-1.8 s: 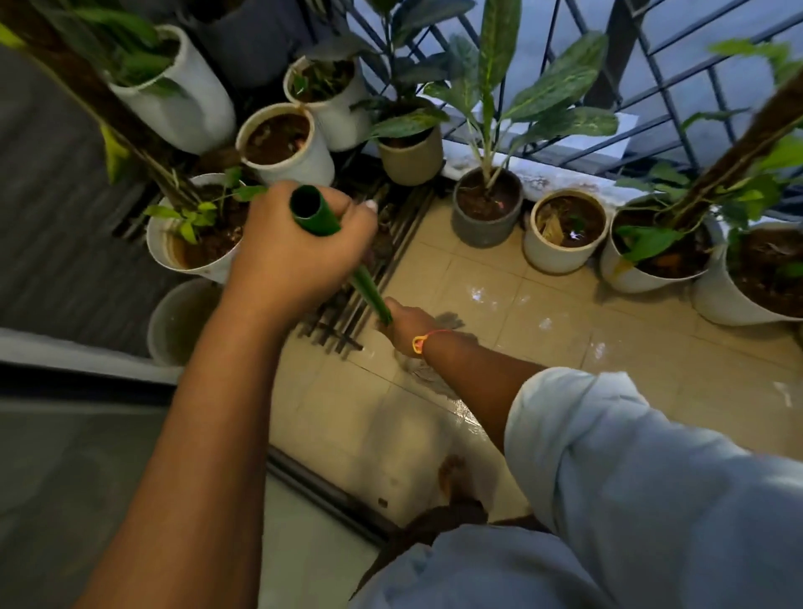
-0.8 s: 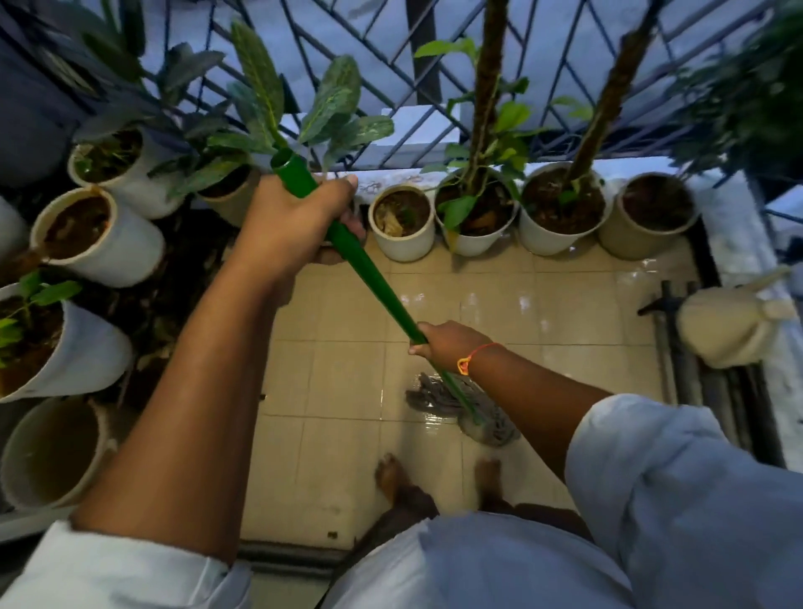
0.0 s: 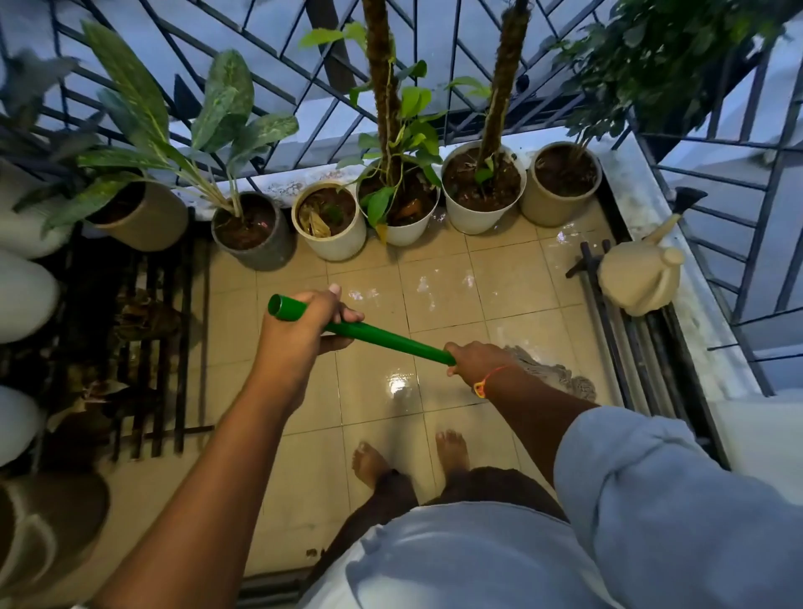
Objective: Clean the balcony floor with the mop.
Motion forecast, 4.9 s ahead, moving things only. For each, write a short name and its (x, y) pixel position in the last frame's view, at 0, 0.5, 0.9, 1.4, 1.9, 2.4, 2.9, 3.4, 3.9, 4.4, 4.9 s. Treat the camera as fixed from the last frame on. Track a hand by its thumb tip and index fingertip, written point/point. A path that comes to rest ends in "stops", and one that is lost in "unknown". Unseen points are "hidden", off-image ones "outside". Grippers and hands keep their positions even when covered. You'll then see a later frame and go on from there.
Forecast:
green-handled string mop: (442, 357) (381, 308) (239, 299) (76, 394) (196, 538) (483, 584) (799, 535) outside (641, 573) (263, 552) (135, 464)
left hand: (335, 284)/(344, 313) (272, 288)/(289, 308) (111, 312)/(125, 326) outside outside outside outside outside outside outside/(251, 587) outside/(44, 515)
right hand: (454, 368)/(451, 356) (411, 309)/(406, 305) (269, 306)/(269, 298) (159, 394)/(157, 383) (245, 511)/(236, 508) (460, 534)/(442, 538) (700, 490)/(686, 507) (786, 461)/(781, 476) (566, 533)/(567, 549) (300, 527)/(284, 550) (186, 438)/(186, 442)

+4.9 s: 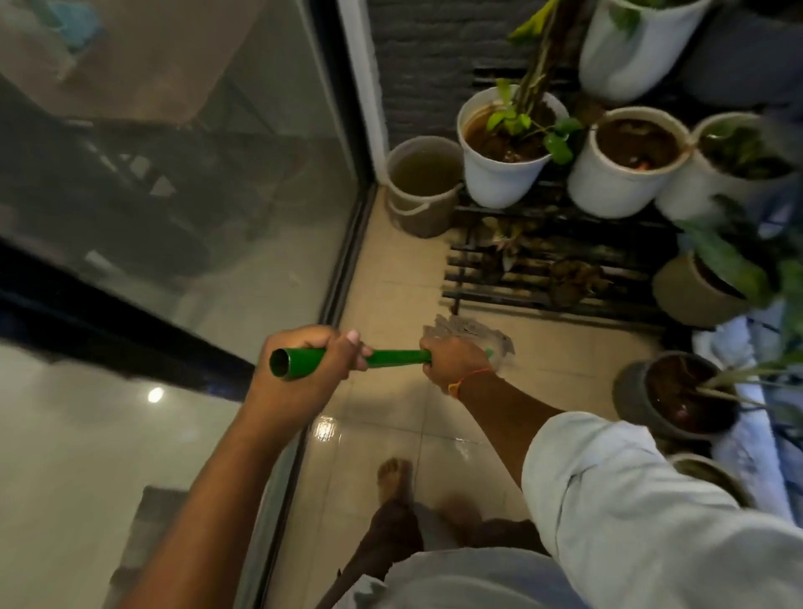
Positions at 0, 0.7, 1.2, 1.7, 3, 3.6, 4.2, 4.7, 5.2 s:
green-handled string mop: (415, 357) (507, 331) (347, 260) (440, 347) (449, 387) outside outside outside outside
left hand: (366, 331)/(379, 361) (480, 297)/(487, 314) (378, 207)/(350, 251) (526, 274)/(476, 309) (570, 323)/(505, 357) outside outside unknown
right hand: (434, 361)/(432, 357) (510, 348)/(517, 347) unknown

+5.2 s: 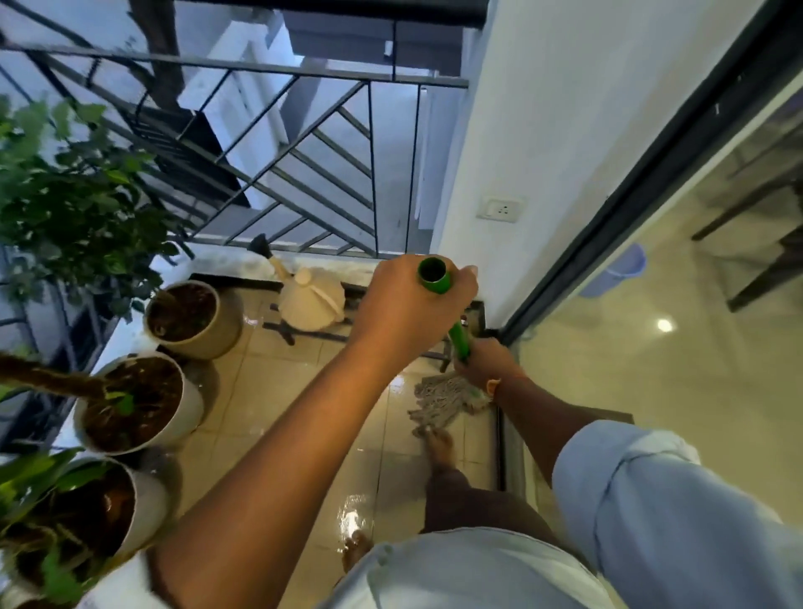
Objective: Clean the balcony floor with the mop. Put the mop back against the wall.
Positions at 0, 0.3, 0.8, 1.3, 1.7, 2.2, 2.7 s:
green-handled string mop: (459, 342) (507, 255) (549, 165) (572, 117) (578, 122) (595, 98) (575, 124)
left hand: (471, 261)/(449, 300) (557, 150)/(518, 191) outside outside outside (636, 17)/outside (581, 94)/(574, 49)
right hand: (460, 354)/(462, 356) (488, 287)/(490, 284) (521, 205)/(528, 199) (537, 164)/(544, 166) (555, 149)/(547, 181) (570, 116)/(556, 151) (548, 124)/(553, 148)

